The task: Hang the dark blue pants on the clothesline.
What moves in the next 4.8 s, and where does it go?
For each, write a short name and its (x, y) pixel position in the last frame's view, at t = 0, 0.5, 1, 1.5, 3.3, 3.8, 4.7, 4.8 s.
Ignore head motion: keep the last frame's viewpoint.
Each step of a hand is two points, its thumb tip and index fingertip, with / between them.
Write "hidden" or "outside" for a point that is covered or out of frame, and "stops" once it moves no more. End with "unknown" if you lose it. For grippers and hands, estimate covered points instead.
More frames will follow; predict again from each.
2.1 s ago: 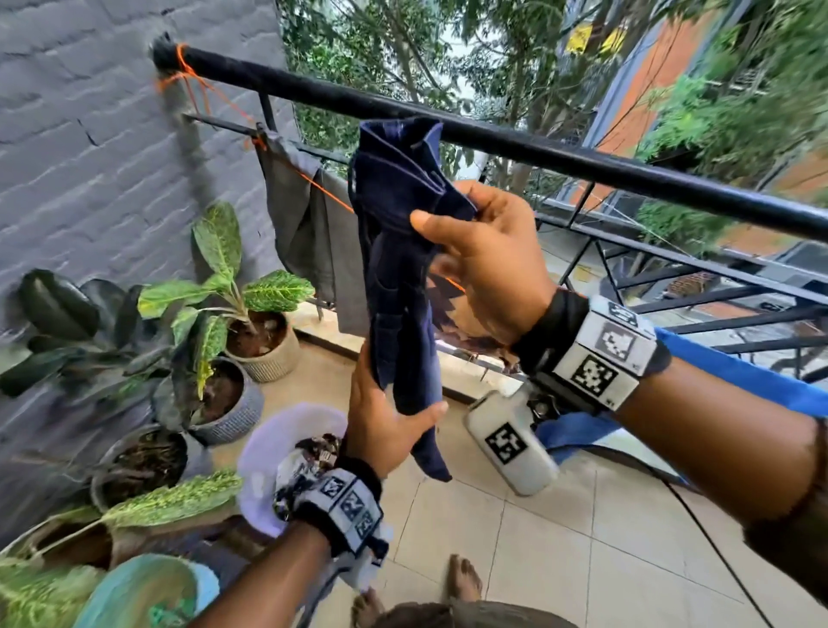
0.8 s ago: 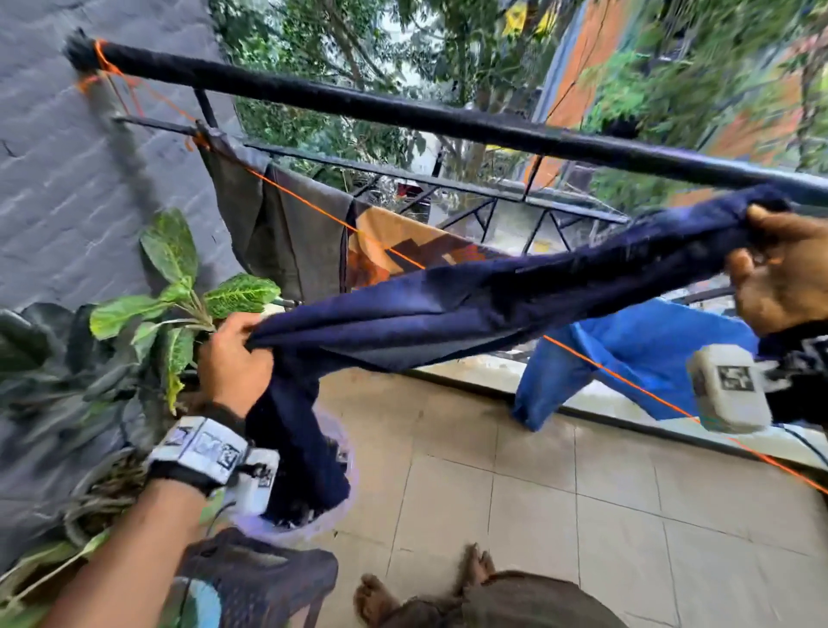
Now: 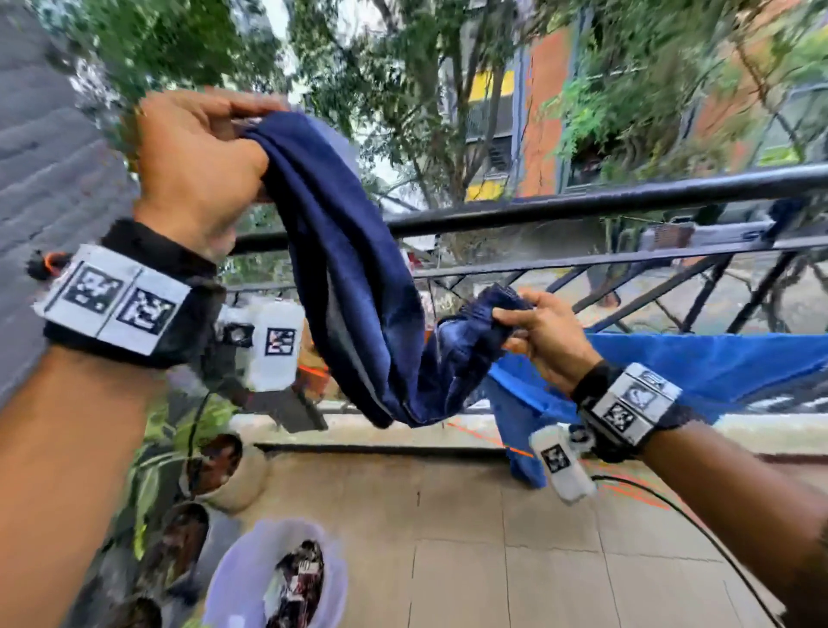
dark blue pants: (375, 317) (607, 354) (728, 430) outside outside outside outside outside
left hand: (274, 154)/(299, 112) (558, 270)/(596, 245) (608, 413)/(633, 401) (788, 367)/(795, 341) outside outside outside/(799, 383) outside/(800, 380)
right hand: (493, 317)/(498, 304) (686, 338)/(705, 326) outside outside outside outside outside outside

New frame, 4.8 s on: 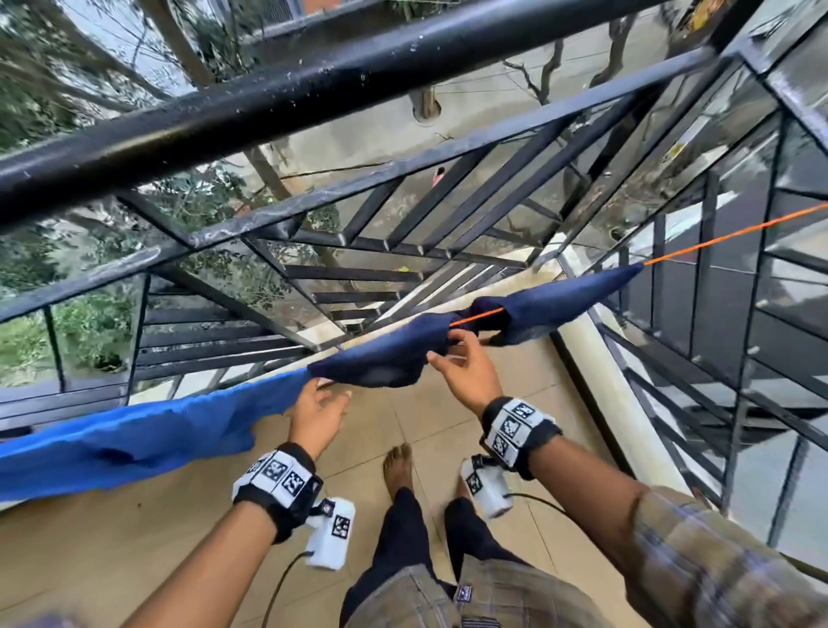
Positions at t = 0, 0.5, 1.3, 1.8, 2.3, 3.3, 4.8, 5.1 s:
dark blue pants: (433, 337) (423, 357) (451, 336) (501, 319) (537, 323) (499, 342) (421, 359) (417, 363)
left hand: (345, 393)/(329, 377) (323, 395)/(321, 404) (357, 382)/(352, 377) (526, 347)/(500, 316) (540, 332)/(528, 328) (447, 342)/(444, 320) (349, 373)/(354, 357) (352, 376)/(357, 361)
right hand: (428, 356)/(440, 341) (449, 339)/(452, 348) (599, 294)/(601, 288) (608, 297)/(622, 298) (624, 308)/(635, 321) (568, 297)/(565, 287) (456, 332)/(448, 327) (457, 334)/(446, 329)

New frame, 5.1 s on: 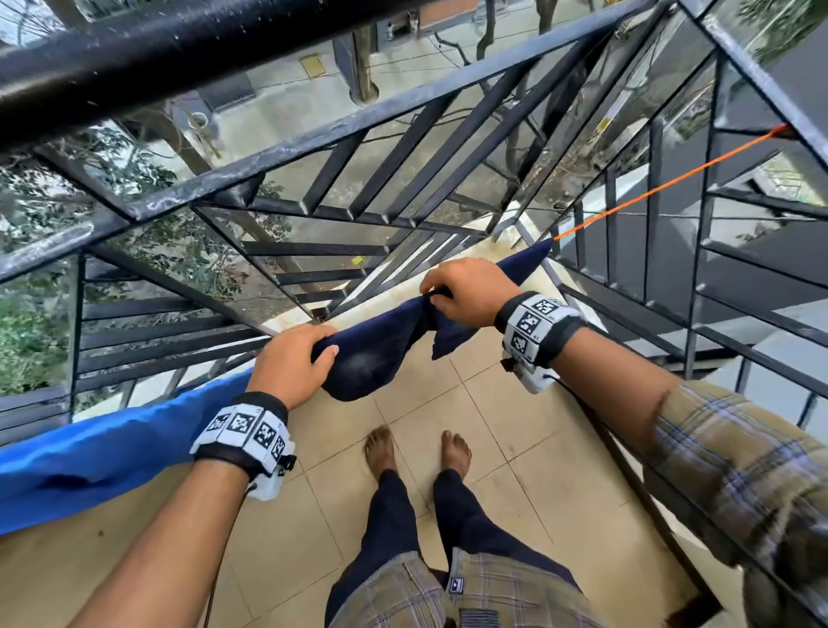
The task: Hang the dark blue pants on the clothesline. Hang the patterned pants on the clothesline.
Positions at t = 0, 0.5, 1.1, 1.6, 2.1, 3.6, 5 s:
dark blue pants: (399, 329) (407, 333) (413, 269) (413, 269) (413, 269) hidden hidden
left hand: (331, 349)/(334, 334) (339, 358)/(348, 340) outside outside outside outside outside
right hand: (437, 294)/(424, 291) (439, 301)/(427, 297) (358, 620)/(342, 609) outside outside outside outside

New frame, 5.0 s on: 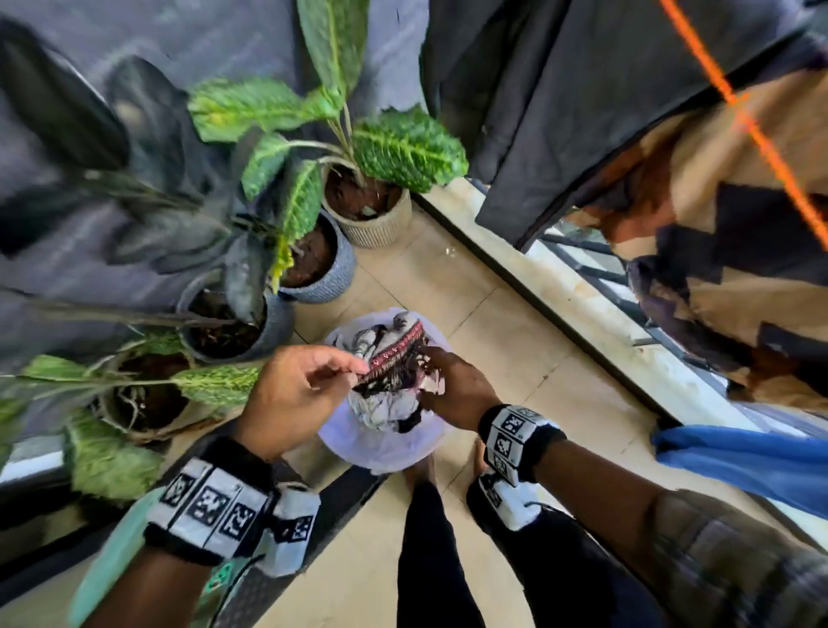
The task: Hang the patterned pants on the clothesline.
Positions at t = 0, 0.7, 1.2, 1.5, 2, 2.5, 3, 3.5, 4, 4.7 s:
elephant-print patterned pants: (391, 369) (368, 508) (326, 620) (282, 592) (300, 555) (341, 595) outside (303, 616) outside (321, 541)
left hand: (349, 381)/(369, 374) (190, 507)/(222, 526) outside outside/(326, 588) (178, 615)/(182, 603) outside/(237, 598) outside/(235, 589) outside outside (306, 592)/(314, 544)
right hand: (421, 395)/(420, 346) (372, 438)/(392, 430) outside unknown

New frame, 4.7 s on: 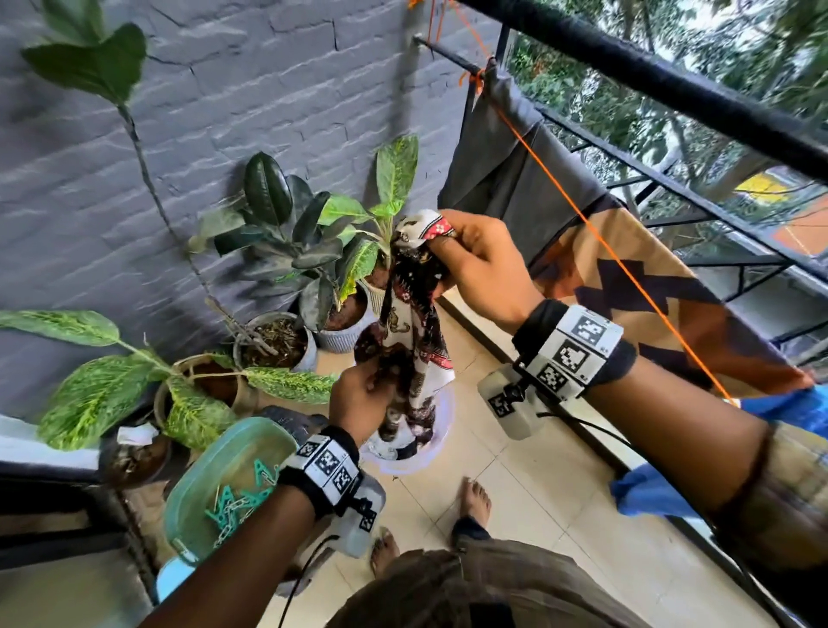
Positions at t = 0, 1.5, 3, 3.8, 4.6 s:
elephant-print patterned pants: (414, 337) (457, 372) (413, 413) (433, 400) (428, 415)
left hand: (398, 374)/(395, 373) (410, 413)/(405, 367) (396, 331)/(409, 344) (423, 416)/(412, 387) (397, 386)/(395, 409)
right hand: (432, 234)/(412, 243) (462, 291)/(438, 292) (418, 443)/(425, 403) (430, 313)/(428, 343) (455, 328)/(459, 348)

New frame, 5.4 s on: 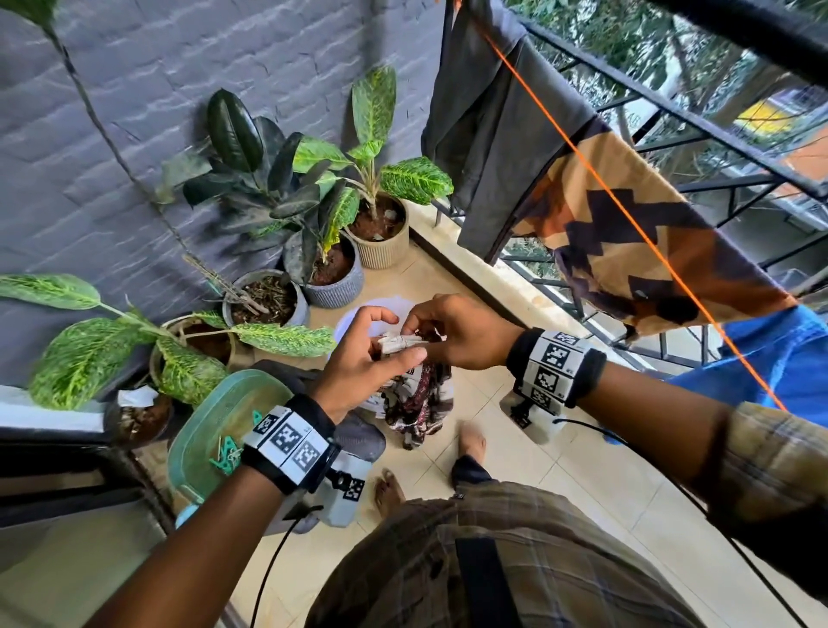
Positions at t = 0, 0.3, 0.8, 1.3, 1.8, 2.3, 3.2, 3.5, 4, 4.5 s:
elephant-print patterned pants: (414, 392) (410, 374) (427, 357) (436, 353) (552, 424) (675, 493) outside outside (656, 444) outside
left hand: (424, 354)/(398, 321) (419, 407)/(399, 384) (348, 385)/(348, 387) (375, 316)/(366, 344) (576, 379)/(557, 372) (678, 467)/(678, 406) outside outside (617, 320)/(645, 312) (809, 418)/(809, 378)
right hand: (410, 350)/(404, 338) (401, 327)/(405, 320) (463, 262)/(476, 253) (601, 294)/(602, 307) (603, 357)/(612, 360) (708, 448)/(701, 427) (739, 546)/(737, 522) (698, 528)/(684, 513) (733, 494)/(737, 508) outside

